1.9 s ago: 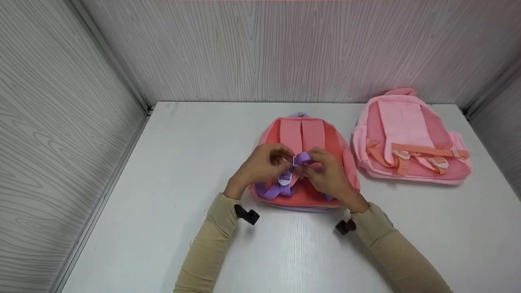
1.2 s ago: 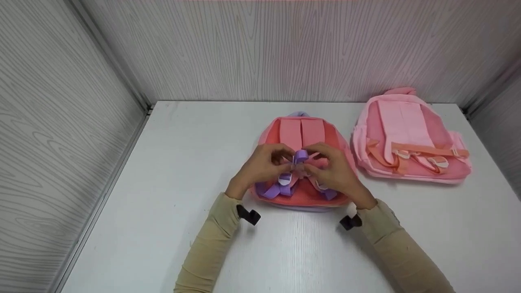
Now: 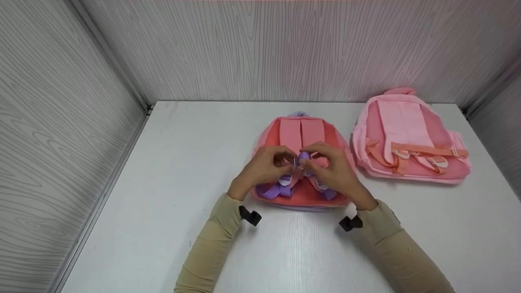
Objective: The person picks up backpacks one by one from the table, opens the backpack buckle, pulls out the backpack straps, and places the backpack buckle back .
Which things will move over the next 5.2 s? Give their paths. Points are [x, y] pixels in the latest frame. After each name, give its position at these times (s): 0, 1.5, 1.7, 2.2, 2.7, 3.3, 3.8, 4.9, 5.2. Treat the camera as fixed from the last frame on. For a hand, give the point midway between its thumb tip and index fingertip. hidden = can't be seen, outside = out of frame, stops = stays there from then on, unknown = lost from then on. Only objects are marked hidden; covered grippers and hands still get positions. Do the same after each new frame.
left hand: [292, 159] [293, 163] [293, 163] [293, 164] [293, 164] [292, 163] [294, 165] [300, 165] [302, 165]
right hand: [297, 154] [305, 153] [308, 152] [315, 150] [323, 146] [337, 146] [345, 156] [346, 161] [346, 161]

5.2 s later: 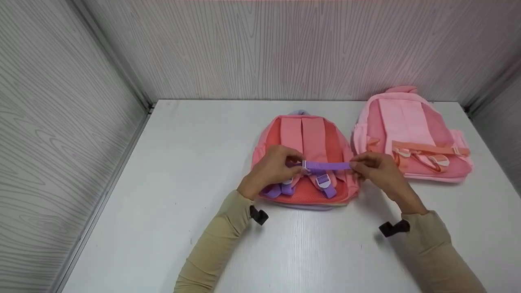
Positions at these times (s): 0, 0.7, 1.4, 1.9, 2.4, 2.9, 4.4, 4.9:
left hand: [303, 163] [306, 163] [314, 162] [318, 163] [324, 164] [330, 164] [341, 163] [346, 163]

